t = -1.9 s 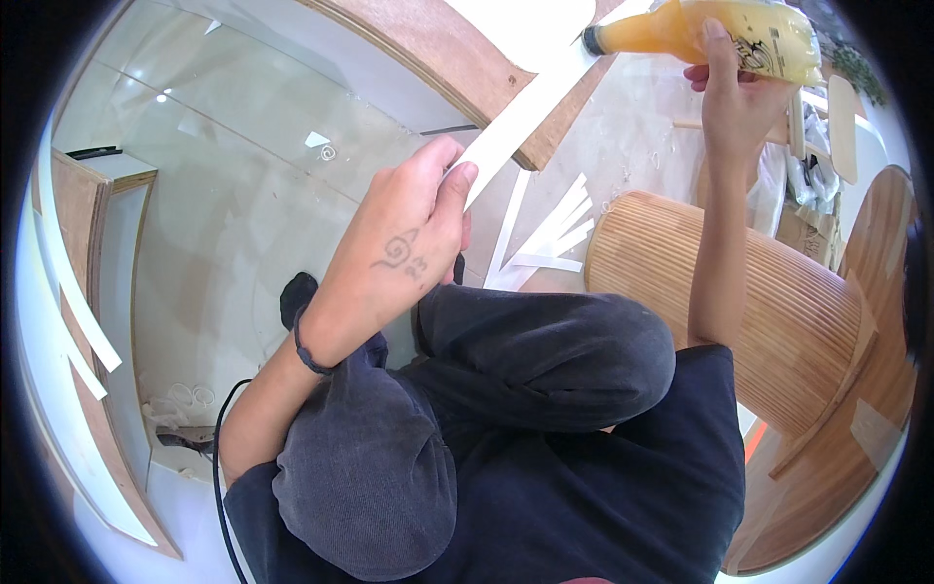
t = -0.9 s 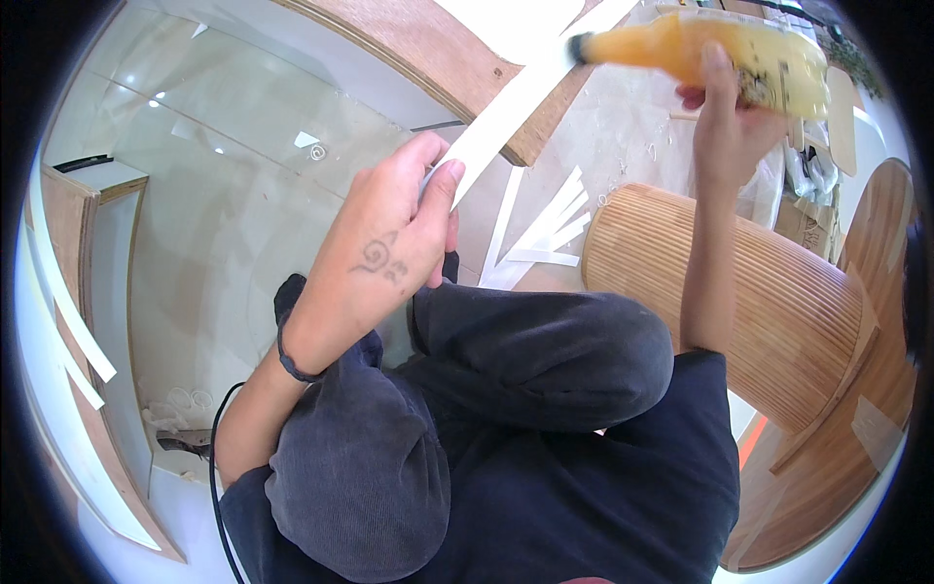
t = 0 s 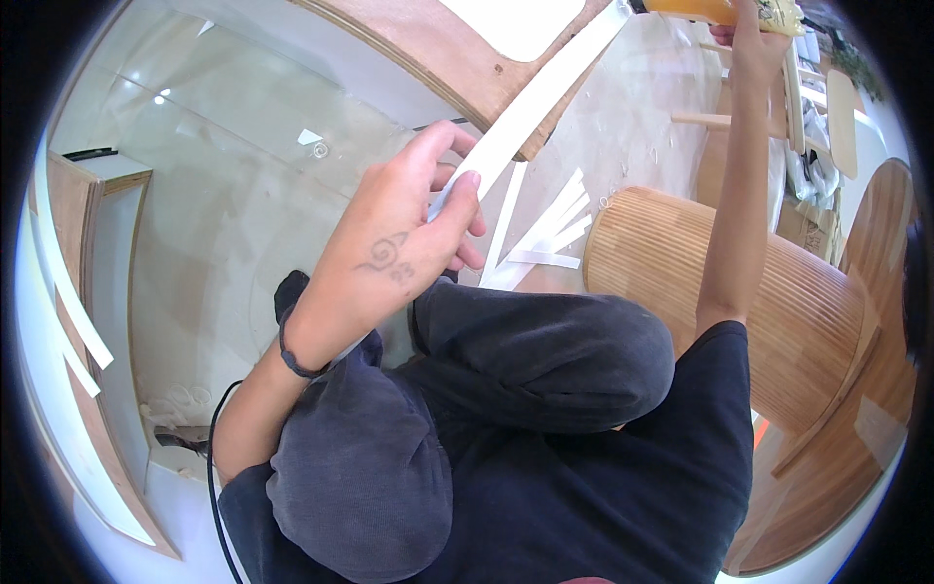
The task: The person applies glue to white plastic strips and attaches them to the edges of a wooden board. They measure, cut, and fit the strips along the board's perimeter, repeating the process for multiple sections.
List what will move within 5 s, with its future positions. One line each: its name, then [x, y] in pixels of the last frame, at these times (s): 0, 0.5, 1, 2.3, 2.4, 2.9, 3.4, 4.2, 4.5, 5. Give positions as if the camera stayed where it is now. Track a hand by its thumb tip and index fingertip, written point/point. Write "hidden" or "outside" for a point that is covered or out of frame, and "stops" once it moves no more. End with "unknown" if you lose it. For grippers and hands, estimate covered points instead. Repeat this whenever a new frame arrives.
plastic bottle of amber glue: [718, 7] [700, 13] [698, 40] [700, 52] [712, 25] outside [684, 60] [699, 22] [696, 45] [700, 24]
white plastic edging strip: [540, 93] [550, 78] [520, 102] [524, 101] [527, 98] [525, 90] [506, 116] [527, 101] [524, 107] [530, 100]
left hand: [486, 174]/[480, 159] [521, 129]/[500, 135] [453, 185]/[446, 212] [452, 188]/[451, 216] [447, 193]/[447, 225] [446, 185]/[443, 219] [437, 201]/[446, 217] [457, 190]/[463, 215] [461, 185]/[467, 212] [459, 188]/[454, 222]
right hand: outside [732, 7]/[723, 9] [717, 24]/[729, 23] [716, 36]/[719, 32] [719, 17]/[726, 22] outside [705, 46]/[706, 42] [726, 15]/[720, 17] [719, 38]/[716, 35] [713, 19]/[718, 21]

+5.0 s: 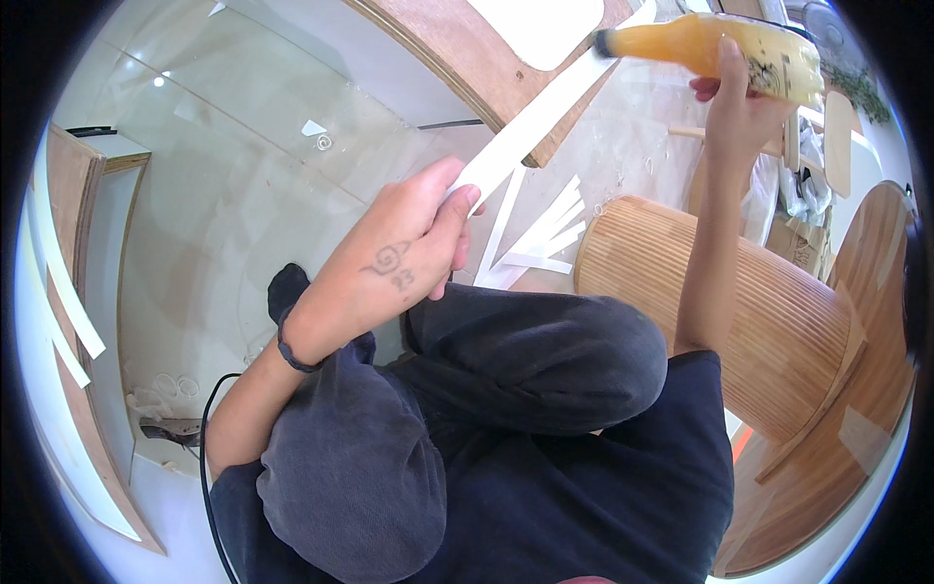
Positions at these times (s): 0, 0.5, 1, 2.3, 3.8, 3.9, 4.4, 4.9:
plastic bottle of amber glue: [712, 47] [717, 63] [725, 44] [716, 77] [705, 46] [710, 42] [705, 91] [706, 89]
right hand: [726, 43]/[730, 45] [729, 58]/[736, 58] [737, 37]/[763, 50] [741, 70]/[755, 71] [733, 41]/[725, 41] [737, 38]/[730, 39] [710, 78]/[722, 74] [722, 76]/[730, 69]

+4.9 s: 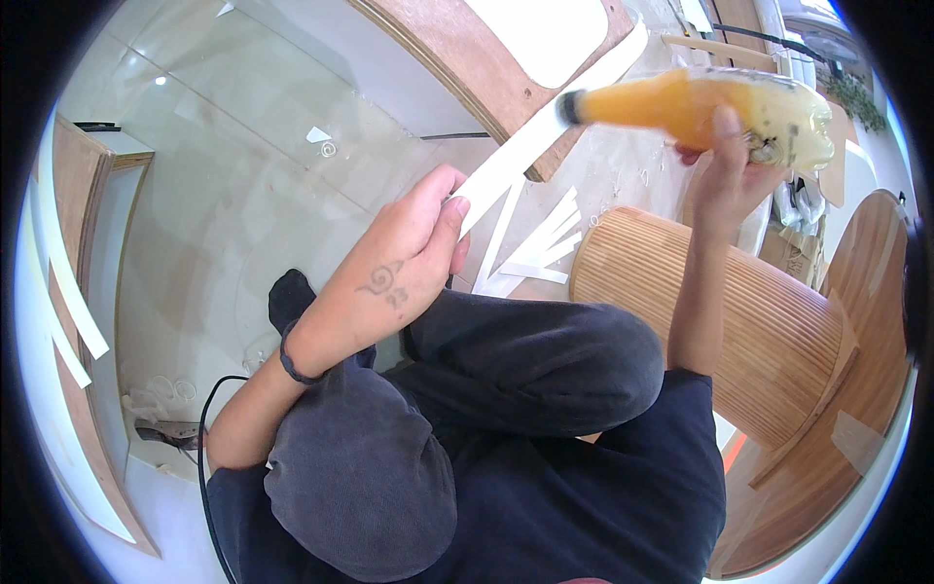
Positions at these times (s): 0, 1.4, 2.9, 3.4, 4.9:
plastic bottle of amber glue: [703, 108] [702, 69] [720, 61] [715, 90] [724, 44]
left hand: [462, 202]/[467, 218] [486, 208]/[502, 215] [478, 205]/[493, 211] [478, 205]/[493, 212] [465, 210]/[483, 224]
right hand: [720, 96]/[727, 88] [734, 67]/[725, 64] [728, 53]/[741, 60] [720, 76]/[731, 78] [734, 38]/[755, 48]

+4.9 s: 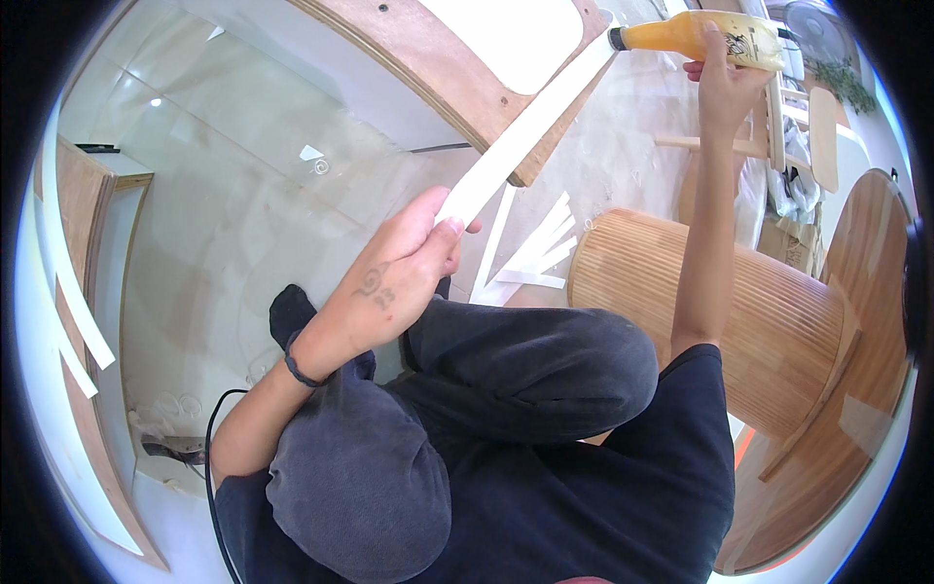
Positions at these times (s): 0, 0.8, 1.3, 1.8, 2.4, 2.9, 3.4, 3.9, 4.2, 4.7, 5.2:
plastic bottle of amber glue: [700, 36] [693, 54] [675, 87] [682, 68] [688, 59] [679, 85] [667, 145] [656, 167] [662, 141] [660, 153] [666, 168]
white plastic edging strip: [534, 120] [529, 123] [512, 142] [532, 117] [533, 106] [539, 106] [548, 98] stops
left hand: [451, 219]/[470, 231] [459, 217]/[472, 225] [454, 217]/[457, 237] [513, 163]/[502, 188] [508, 149]/[507, 175] [508, 153]/[472, 132] [468, 127]/[484, 130] [440, 111]/[481, 131] [446, 111]/[483, 130] [446, 112]/[485, 134] [453, 117]/[484, 133]
right hand: [709, 28]/[732, 37] [698, 41]/[718, 48] [702, 76]/[699, 76] [711, 59]/[702, 59] [711, 51]/[711, 49] [668, 91]/[697, 79] [652, 135]/[691, 100] [628, 190]/[681, 107] [658, 154]/[702, 92] [636, 177]/[697, 92] [634, 179]/[694, 103]

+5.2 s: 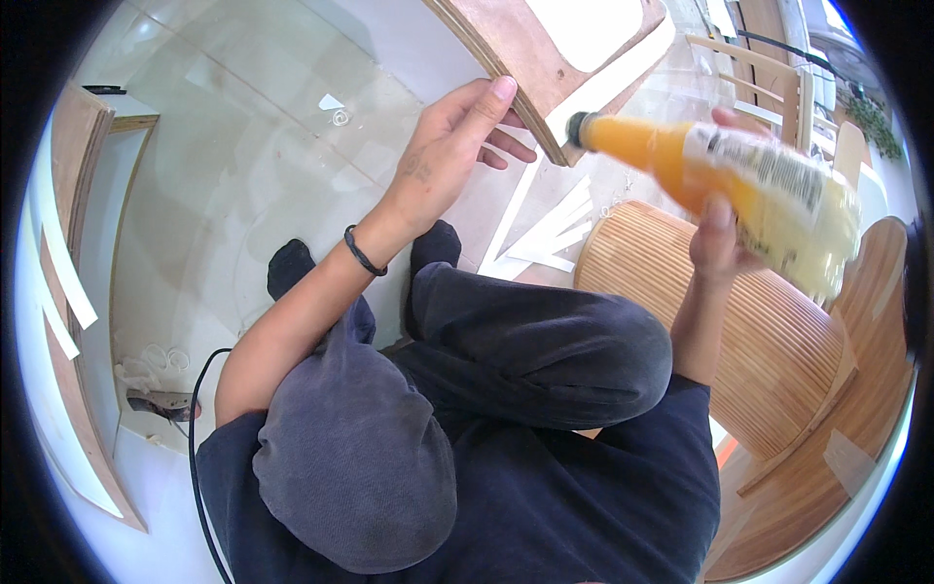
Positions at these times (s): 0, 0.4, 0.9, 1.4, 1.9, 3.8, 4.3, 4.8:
plastic bottle of amber glue: [722, 175] [729, 134] [722, 144] [728, 144] [740, 115] [755, 51] [746, 56] [742, 100]
left hand: [503, 79]/[527, 102] [537, 115]/[530, 107] [548, 123]/[534, 106] stops
right hand: [689, 179]/[758, 117] [703, 147]/[769, 95] [714, 135]/[754, 103] [723, 140]/[769, 109] [732, 114]/[762, 102] [766, 46]/[788, 59] [754, 46]/[765, 48] [746, 95]/[754, 90]

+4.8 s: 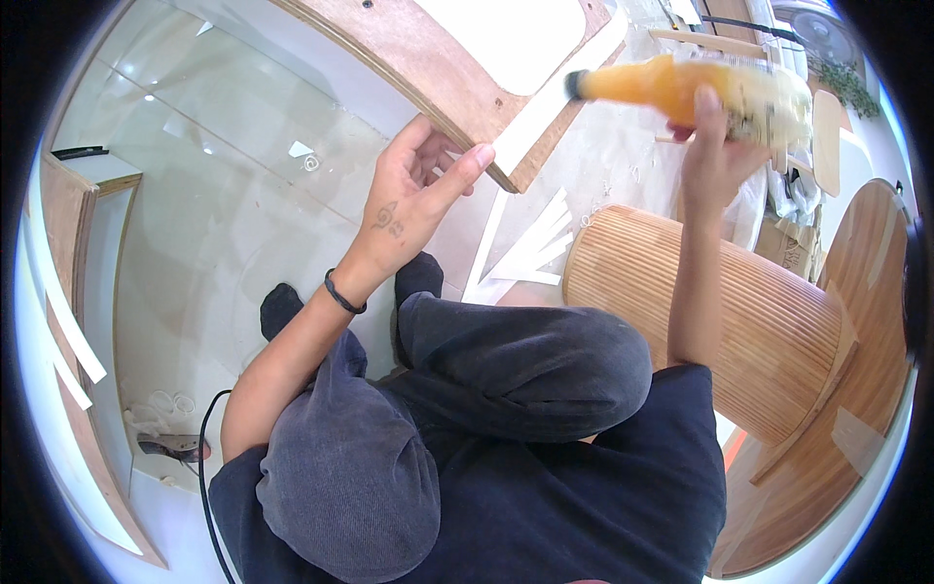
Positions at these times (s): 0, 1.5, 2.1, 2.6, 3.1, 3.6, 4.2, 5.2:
plastic bottle of amber glue: [696, 92] [676, 96] [684, 126] [682, 127] [680, 83] [709, 173] [681, 149] [543, 191]
white plastic edging strip: [555, 96] [561, 86] [558, 88] [558, 89] [545, 102] [547, 87] [551, 80] [549, 63]
left hand: [489, 154]/[481, 131] [477, 151]/[468, 125] [478, 150]/[470, 123] [481, 152]/[471, 125] [481, 146]/[471, 127] [459, 148]/[446, 136] [454, 149]/[445, 135] [434, 143]/[429, 130]
right hand: [698, 87]/[708, 80] [679, 89]/[719, 81] [678, 116]/[687, 109] [674, 109]/[687, 96] [672, 84]/[693, 76] [726, 166]/[716, 156] [647, 151]/[660, 125] [523, 188]/[528, 172]

